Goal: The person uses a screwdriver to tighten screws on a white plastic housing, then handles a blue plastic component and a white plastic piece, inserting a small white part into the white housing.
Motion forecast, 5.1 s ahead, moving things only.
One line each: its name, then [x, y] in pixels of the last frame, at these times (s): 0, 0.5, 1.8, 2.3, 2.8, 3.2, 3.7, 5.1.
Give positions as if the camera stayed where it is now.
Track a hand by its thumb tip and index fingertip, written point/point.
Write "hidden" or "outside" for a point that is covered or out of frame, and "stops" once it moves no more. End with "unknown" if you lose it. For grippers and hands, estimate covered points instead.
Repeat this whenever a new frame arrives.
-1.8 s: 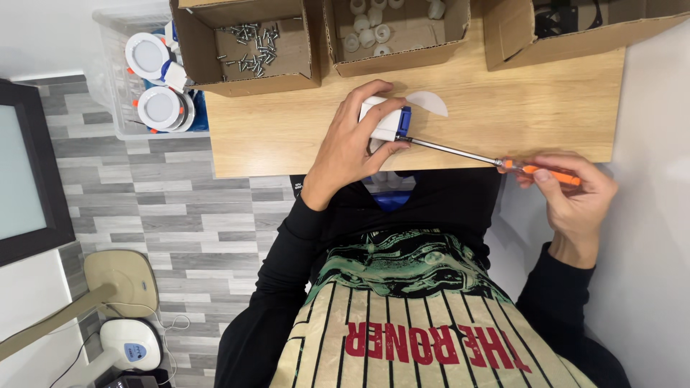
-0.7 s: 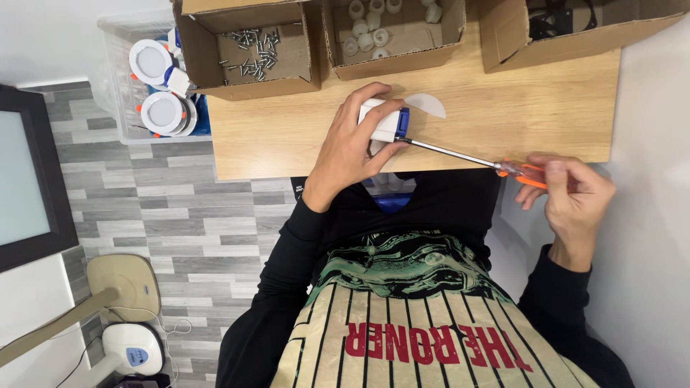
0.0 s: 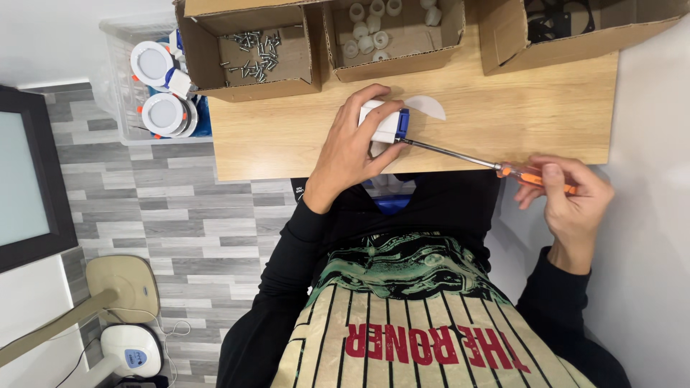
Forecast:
orange-handled screwdriver: [495, 166] [496, 165] [503, 162] [510, 159] [516, 153] [523, 141] [519, 149] [499, 160]
white plastic housing with blue cap: [384, 122] [384, 122] [384, 127] [381, 125] [381, 125] [384, 122] [390, 131] [391, 135]
left hand: [406, 141]/[399, 105] [406, 143]/[398, 106] [415, 153]/[407, 125] [362, 112]/[363, 104] [340, 100]/[334, 80] [410, 144]/[394, 101] [415, 153]/[398, 122] [414, 154]/[411, 119]
right hand: [547, 162]/[534, 161] [525, 189]/[542, 164] [532, 181]/[550, 173] [542, 181]/[561, 173] [555, 177]/[567, 165] [586, 161]/[590, 154] [588, 161]/[590, 155] [539, 165]/[537, 162]

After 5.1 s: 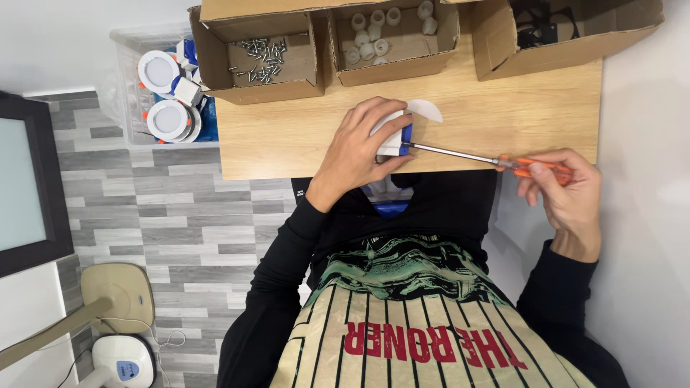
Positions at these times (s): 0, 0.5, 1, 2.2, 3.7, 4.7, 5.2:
right hand: [533, 165]/[531, 163] [538, 171]/[534, 150] [526, 179]/[541, 164] [528, 179]/[542, 167] [535, 177]/[547, 169] [541, 168]/[545, 159] [545, 162]/[540, 159]

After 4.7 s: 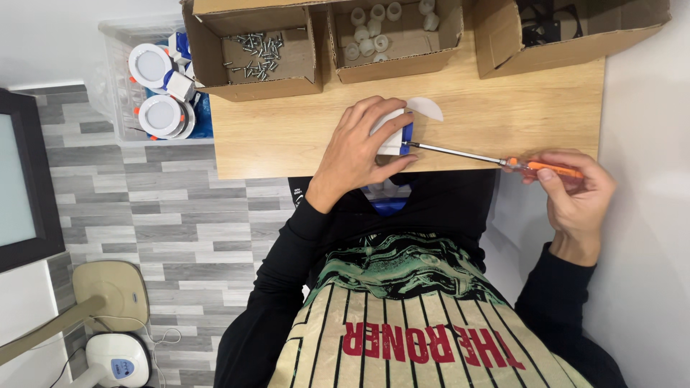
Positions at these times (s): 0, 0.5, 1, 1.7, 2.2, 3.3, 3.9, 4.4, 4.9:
orange-handled screwdriver: [499, 162] [498, 163] [496, 164] [497, 164] [500, 163] [508, 159] [517, 156] [521, 146] [514, 155]
small metal screw: [405, 143] [405, 143] [405, 143] [405, 143] [406, 143] hidden [269, 68] hidden hidden
left hand: [416, 157]/[410, 118] [413, 155]/[410, 118] [402, 149]/[409, 118] [402, 148]/[409, 119] [403, 148]/[409, 118] [388, 133]/[386, 127] [275, 64]/[265, 72] [397, 137]/[383, 103] [411, 148]/[401, 109]
right hand: [541, 168]/[545, 159] [545, 162]/[540, 158] [548, 157]/[536, 158] [550, 159]/[534, 163] [539, 180]/[548, 171] [549, 181]/[560, 173] [561, 179]/[568, 171] [574, 168]/[575, 156] [579, 165]/[576, 157]

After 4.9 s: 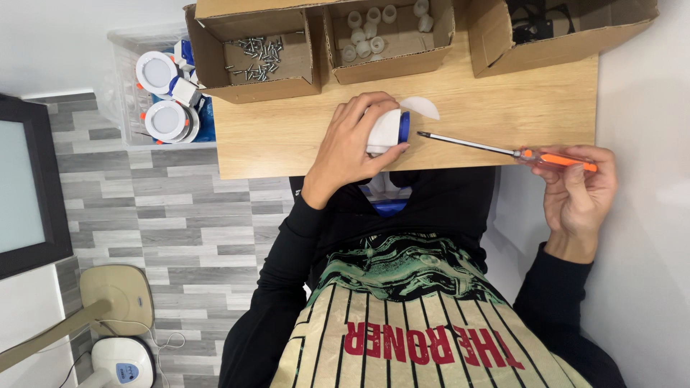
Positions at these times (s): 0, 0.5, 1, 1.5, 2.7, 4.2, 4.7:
orange-handled screwdriver: [511, 153] [508, 154] [504, 159] [501, 162] [492, 163] stops
left hand: [407, 145]/[397, 107] [404, 148]/[398, 121] [409, 155]/[403, 138] [411, 154]/[403, 140] [408, 152]/[410, 140] stops
right hand: [576, 162]/[573, 154] [574, 163]/[570, 155] [572, 166]/[566, 159] [562, 169]/[560, 161] [551, 170]/[537, 152] [547, 156]/[530, 156] [532, 176]/[545, 162]

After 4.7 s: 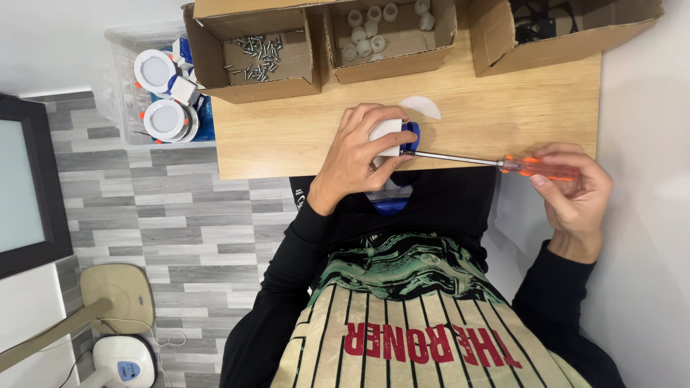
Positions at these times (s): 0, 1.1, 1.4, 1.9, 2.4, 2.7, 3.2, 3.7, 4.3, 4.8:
right hand: [533, 176]/[547, 162] [541, 163]/[536, 159] [539, 175]/[548, 162] [539, 167]/[543, 158] [543, 160]/[541, 157] [539, 174]/[552, 162] [542, 166]/[544, 160] [555, 161]/[540, 154] [539, 179]/[552, 176] [546, 176]/[545, 164]

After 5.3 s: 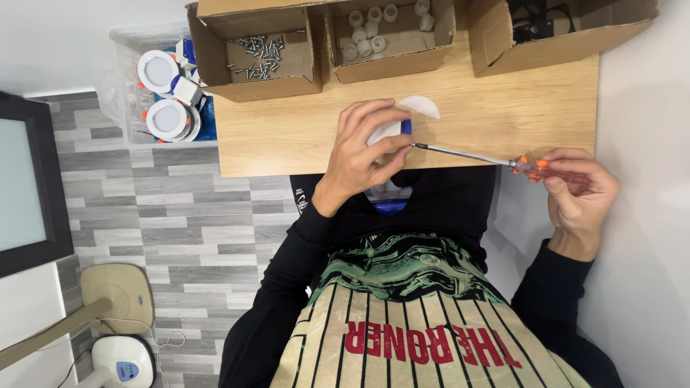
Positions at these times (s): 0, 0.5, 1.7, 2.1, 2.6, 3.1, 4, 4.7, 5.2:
small metal screw: [413, 143] [283, 63] hidden hidden hidden hidden hidden hidden hidden
left hand: [410, 145]/[408, 142] [289, 64]/[277, 73] [414, 154]/[398, 125] [410, 151]/[401, 129] [411, 148]/[406, 131] [409, 147]/[410, 130] stops
right hand: [549, 178]/[553, 167] [558, 172]/[559, 162] [584, 162]/[581, 157] [571, 162]/[568, 156] [567, 160]/[563, 154] [567, 158]/[560, 153] [531, 174]/[545, 159] [527, 172]/[543, 159] [533, 165]/[538, 158]

